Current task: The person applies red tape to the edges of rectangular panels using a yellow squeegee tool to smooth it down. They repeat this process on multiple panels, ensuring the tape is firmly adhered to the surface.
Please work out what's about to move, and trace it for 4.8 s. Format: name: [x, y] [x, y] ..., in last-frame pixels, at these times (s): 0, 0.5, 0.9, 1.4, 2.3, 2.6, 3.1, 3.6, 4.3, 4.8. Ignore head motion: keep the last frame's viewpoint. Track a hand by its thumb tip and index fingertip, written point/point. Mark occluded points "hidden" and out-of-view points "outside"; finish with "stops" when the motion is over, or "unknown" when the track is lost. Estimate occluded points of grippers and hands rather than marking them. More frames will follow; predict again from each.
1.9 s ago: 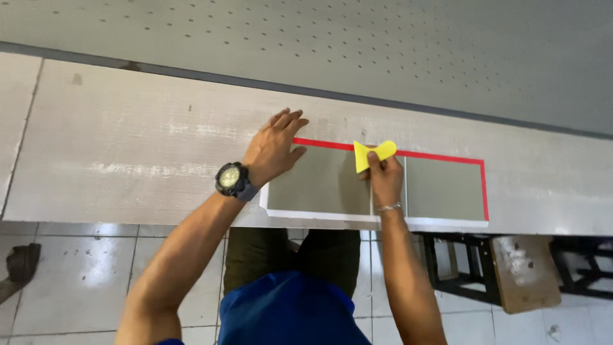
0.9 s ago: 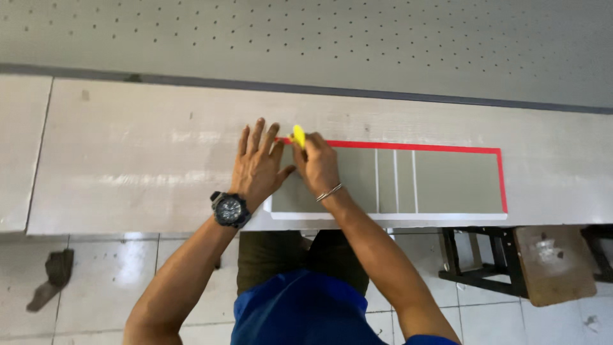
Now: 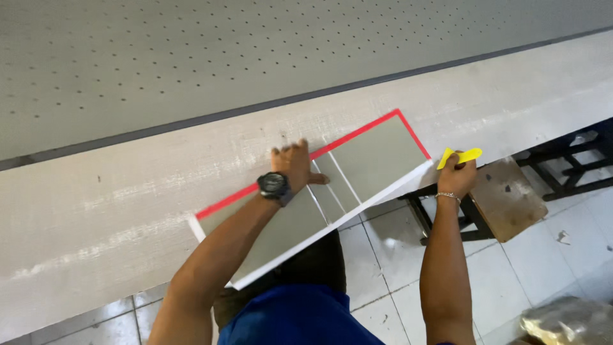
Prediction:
yellow squeegee: [459, 157] [456, 163] [354, 179] [367, 153] [365, 154] [360, 138] [340, 153] [342, 148] [346, 167] [349, 134]
grey panel with red cover: [321, 192] [184, 182] [228, 224] [229, 222] [231, 217] [228, 218] [227, 219] [228, 221] [219, 226] [227, 220]
left hand: [326, 182]/[304, 153] [190, 206]/[201, 206] [262, 234]/[258, 230] [259, 203]/[255, 197] [333, 156]/[334, 131] [321, 144]/[326, 139] [312, 131]/[314, 135] [305, 128]/[313, 125] [327, 151]/[330, 152] [263, 104]/[261, 85]
right hand: [454, 156]/[456, 155] [455, 159]/[455, 157] [352, 180]/[351, 180] [363, 152]/[369, 156] [362, 154]/[368, 157] [355, 141]/[360, 144] [335, 155]/[333, 153] [336, 150]/[335, 148] [343, 166]/[348, 163] [346, 138]/[350, 136]

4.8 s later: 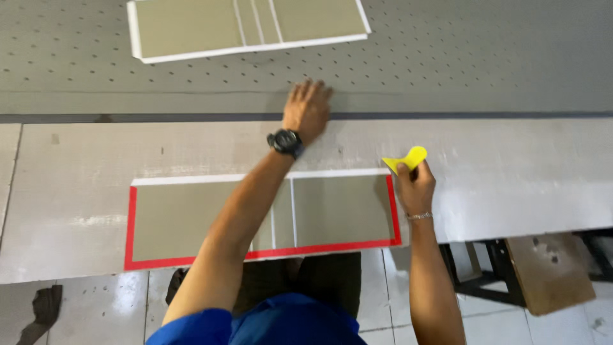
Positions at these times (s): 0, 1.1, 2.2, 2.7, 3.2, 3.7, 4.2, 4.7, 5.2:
yellow squeegee: [406, 161] [416, 157] [422, 220] [477, 185] [458, 159] [443, 193] [463, 174] [434, 174] [461, 175]
grey panel with red cover: [266, 217] [266, 217] [332, 218] [333, 216] [329, 211] [331, 206] [331, 208] [331, 209] [335, 202]
grey panel with white flaps and red cover: [252, 24] [17, 119] [92, 160] [137, 162] [137, 162] [137, 162] [137, 162] [137, 162] [101, 169]
left hand: [327, 110]/[330, 91] [41, 120]/outside [114, 135]/[108, 138] [321, 161]/[306, 132] [420, 218]/[414, 165] [422, 216]/[414, 180] [407, 221]/[408, 186] [403, 212]/[407, 190] [229, 159]/[214, 132]
right hand: [401, 164]/[406, 163] [411, 160]/[415, 157] [421, 220]/[413, 212] [474, 184]/[478, 183] [452, 170]/[452, 162] [452, 211]/[443, 194] [462, 180]/[464, 183] [435, 175]/[439, 179] [461, 174]/[464, 175]

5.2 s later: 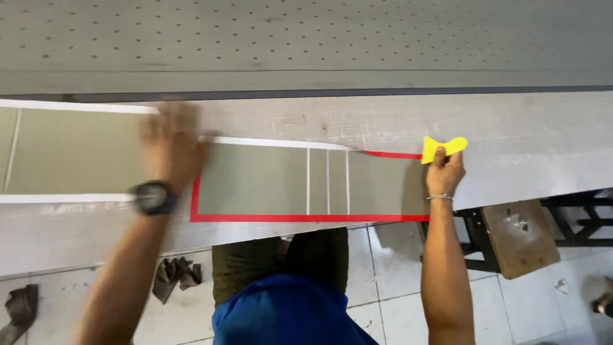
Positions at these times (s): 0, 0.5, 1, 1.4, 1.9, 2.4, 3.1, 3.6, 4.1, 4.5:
yellow squeegee: [442, 149] [468, 138] [453, 134] [406, 143] [403, 175] [419, 170] [404, 174] [357, 158] [417, 148] [333, 156]
grey panel with red cover: [321, 182] [348, 181] [350, 181] [356, 183] [356, 187] [356, 186] [354, 184] [372, 184] stops
grey panel with white flaps and red cover: [72, 152] [17, 174] [52, 179] stops
left hand: [212, 139]/[193, 112] [128, 174]/[84, 160] [246, 162]/[223, 137] [374, 178]/[371, 140] [375, 178]/[371, 153] [370, 184]/[369, 155] [345, 185]/[337, 146] [346, 182]/[334, 155] [337, 188]/[332, 155] [335, 186]/[331, 156]
right hand: [441, 148]/[444, 149] [466, 143]/[470, 143] [452, 139]/[455, 138] [403, 150]/[400, 144] [410, 182]/[399, 173] [429, 177]/[423, 169] [401, 175]/[402, 171] [362, 162]/[357, 158] [414, 153]/[416, 147] [336, 161]/[334, 155]

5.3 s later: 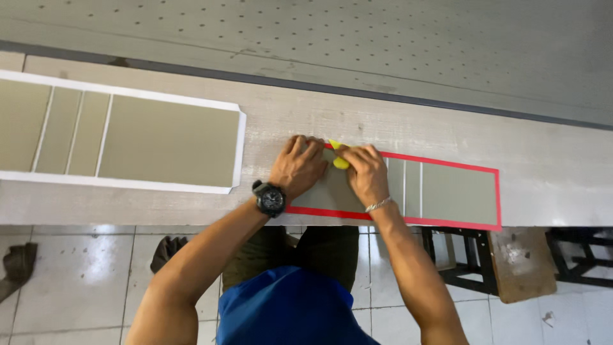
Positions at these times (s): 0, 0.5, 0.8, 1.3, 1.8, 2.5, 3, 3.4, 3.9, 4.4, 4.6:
yellow squeegee: [338, 155] [336, 143] [331, 174] [295, 147] [321, 137] [518, 197] [406, 217] [494, 193] [530, 179] [437, 14] [323, 59]
grey panel with red cover: [397, 187] [398, 188] [397, 185] [409, 190] [463, 184] [497, 168] [464, 173] [395, 189] [398, 178] outside outside
grey panel with white flaps and red cover: [91, 132] [91, 132] [91, 132] [91, 132] [91, 132] [91, 132] [91, 132] [91, 132] [91, 132] [82, 130] [146, 126]
left hand: [327, 161]/[323, 144] [321, 160]/[321, 141] [309, 155]/[317, 141] [298, 164]/[287, 138] [295, 163]/[301, 141] [304, 161]/[308, 138] [307, 165]/[307, 139] [300, 172]/[298, 146] [267, 162]/[267, 137] [180, 155]/[143, 133] [229, 154]/[201, 132]
right hand: [351, 158]/[341, 153] [346, 147]/[337, 142] [335, 176]/[325, 174] [308, 148]/[298, 145] [322, 143]/[325, 138] [520, 202]/[517, 195] [404, 223]/[409, 226] [492, 188]/[492, 197] [530, 176]/[529, 187] [456, 4]/[460, 2] [324, 58]/[329, 59]

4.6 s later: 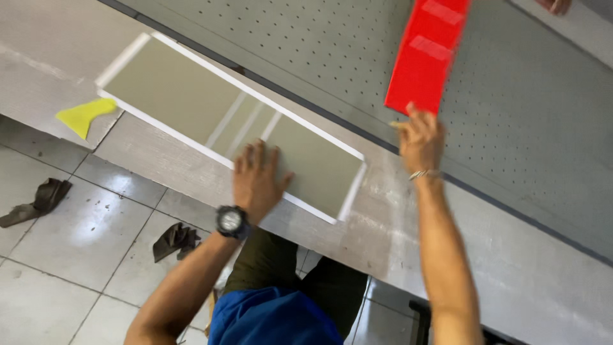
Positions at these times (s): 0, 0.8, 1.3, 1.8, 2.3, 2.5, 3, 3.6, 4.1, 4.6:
yellow squeegee: [398, 126] [390, 238] [486, 315] [470, 312] [487, 247] [483, 231] [478, 273] [499, 245] [478, 285] [457, 289]
grey panel with red cover: [427, 50] outside stops
grey panel with white flaps and red cover: [239, 127] [337, 183] [359, 211] [349, 214] [344, 217] [342, 218] [336, 222] [342, 222] [334, 220] [328, 218]
left hand: [291, 174]/[276, 147] [275, 157]/[274, 143] [418, 237]/[438, 232] [451, 259]/[470, 254] [454, 266]/[454, 258] [454, 264]/[457, 252] [458, 254]/[472, 253] [470, 220]/[482, 221] [463, 226]/[471, 230] [441, 244]/[452, 240]
right hand: [400, 125]/[404, 128] [386, 238]/[385, 229] [478, 310]/[483, 308] [466, 307]/[470, 308] [476, 247]/[479, 253] [476, 234]/[479, 241] [470, 275]/[472, 272] [490, 244]/[492, 238] [473, 283]/[474, 281] [454, 288]/[458, 287]

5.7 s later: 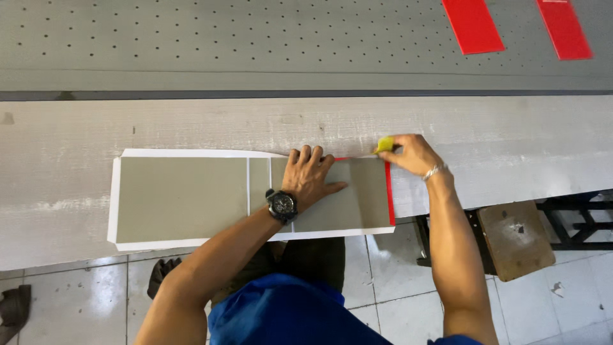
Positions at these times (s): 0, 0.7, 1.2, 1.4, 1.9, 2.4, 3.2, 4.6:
yellow squeegee: [384, 146] [349, 174] [369, 160] [308, 171] [373, 157] [361, 149] [343, 177] [281, 152]
grey panel with white flaps and red cover: [262, 196] [258, 196] [263, 198] [258, 195] [277, 184] [323, 181] [321, 183] [318, 185]
left hand: [345, 187]/[327, 164] [326, 199]/[320, 166] [312, 179]/[315, 173] [294, 162]/[302, 149] [274, 171]/[264, 138] [320, 167]/[315, 147] [307, 175]/[302, 145] [253, 168]/[248, 151]
right hand: [378, 157]/[381, 152] [355, 180]/[346, 171] [369, 165]/[370, 164] [315, 173]/[313, 168] [369, 155]/[370, 148] [362, 152]/[354, 146] [345, 182]/[337, 177] [292, 156]/[279, 150]

